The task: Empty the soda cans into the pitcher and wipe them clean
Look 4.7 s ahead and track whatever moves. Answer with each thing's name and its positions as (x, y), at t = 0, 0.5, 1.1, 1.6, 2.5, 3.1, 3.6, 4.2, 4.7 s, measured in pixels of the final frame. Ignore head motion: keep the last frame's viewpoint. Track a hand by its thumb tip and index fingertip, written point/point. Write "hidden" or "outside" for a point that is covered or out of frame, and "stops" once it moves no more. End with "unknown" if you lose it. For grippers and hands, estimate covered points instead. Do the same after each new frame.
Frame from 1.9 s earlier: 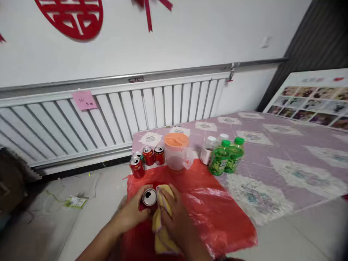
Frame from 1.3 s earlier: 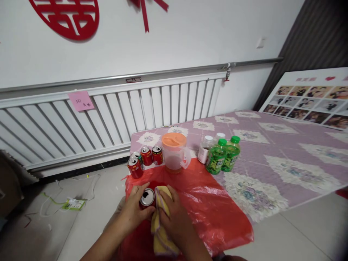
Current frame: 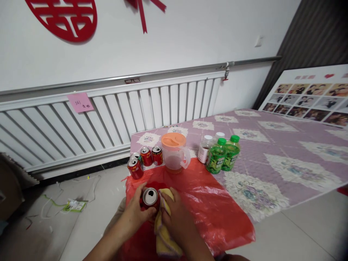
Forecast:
yellow cloth: (164, 224) (167, 224) (167, 222) stops
left hand: (151, 208)/(147, 184) (151, 210)/(155, 189) (148, 211)/(152, 189) (155, 208)/(153, 188) (154, 210)/(154, 188) (153, 210)/(154, 186) (150, 210)/(154, 186) (150, 210)/(152, 184) (154, 213)/(157, 188)

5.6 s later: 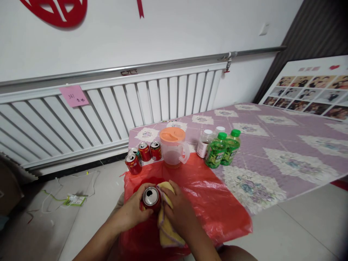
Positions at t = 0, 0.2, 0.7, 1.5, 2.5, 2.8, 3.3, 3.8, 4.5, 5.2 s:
red soda can: (151, 199) (151, 200) (151, 199) (147, 200) (146, 198) (146, 198) (146, 196) (145, 194) stops
yellow cloth: (166, 216) (166, 213) (168, 215) (161, 226) (159, 225) (158, 224) (157, 219) (155, 219) (153, 219) (155, 222)
left hand: (148, 211)/(155, 188) (148, 211)/(155, 188) (149, 210)/(156, 187) (139, 208)/(155, 187) (141, 199)/(148, 180) (140, 199)/(149, 180) (140, 199)/(151, 179) (143, 198)/(149, 180) (144, 198)/(150, 184) (147, 196)/(149, 179)

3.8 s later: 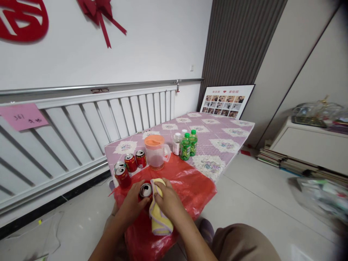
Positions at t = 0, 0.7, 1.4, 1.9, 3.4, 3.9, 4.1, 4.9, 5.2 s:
right hand: (159, 195)/(154, 183) (158, 197)/(154, 184) (158, 200)/(154, 190) (157, 198)/(152, 187) (156, 194)/(150, 183) (156, 193)/(150, 183) (156, 195)/(151, 188) (156, 193)/(149, 183) (156, 198)/(152, 191)

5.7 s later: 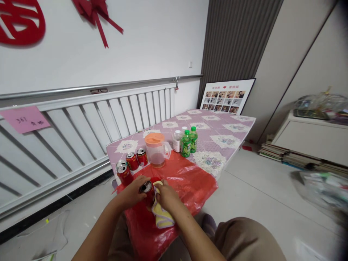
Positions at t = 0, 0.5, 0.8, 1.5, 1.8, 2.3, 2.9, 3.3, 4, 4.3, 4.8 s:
yellow cloth: (162, 207) (162, 207) (160, 202) (162, 207) (161, 207) (161, 200) (161, 199) (162, 207) (161, 204) (162, 201) (162, 211)
left hand: (142, 196)/(152, 180) (149, 190)/(147, 182) (147, 191)/(150, 180) (144, 194)/(153, 181) (147, 192)/(148, 176) (145, 192)/(151, 180) (144, 194)/(152, 180) (145, 193)/(149, 176) (145, 192)/(150, 181) (145, 193)/(151, 182) (147, 190)/(150, 181)
right hand: (159, 194)/(154, 188) (158, 193)/(153, 186) (157, 190)/(151, 181) (158, 193)/(154, 187) (158, 194)/(154, 187) (158, 188)/(151, 179) (157, 188)/(151, 180) (159, 194)/(154, 188) (158, 191)/(151, 184) (158, 189)/(151, 181) (160, 194)/(156, 190)

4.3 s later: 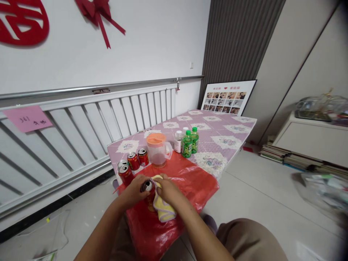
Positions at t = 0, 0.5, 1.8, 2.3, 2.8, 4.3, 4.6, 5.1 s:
yellow cloth: (163, 201) (164, 211) (169, 223) (165, 210) (164, 202) (165, 205) (168, 215) (191, 193)
right hand: (159, 189)/(152, 181) (161, 195)/(157, 191) (164, 206)/(157, 197) (162, 193)/(159, 189) (161, 187)/(156, 183) (161, 190)/(157, 189) (163, 195)/(159, 194) (185, 180)/(177, 173)

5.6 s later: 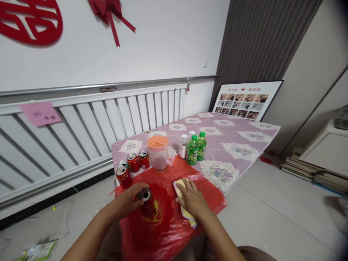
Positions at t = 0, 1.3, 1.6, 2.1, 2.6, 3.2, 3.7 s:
red soda can: (147, 201) (174, 180) (187, 177) (200, 177) (210, 173) (216, 160) (214, 161)
left hand: (138, 203)/(150, 188) (172, 184)/(167, 162) (187, 180)/(179, 159) (201, 181)/(194, 160) (209, 173)/(214, 163) (215, 162)/(215, 152) (213, 161)/(214, 154)
right hand: (179, 199)/(176, 183) (205, 176)/(201, 172) (197, 184)/(196, 170) (198, 187)/(199, 168) (205, 182)/(210, 166) (223, 176)/(222, 172) (221, 178)/(218, 173)

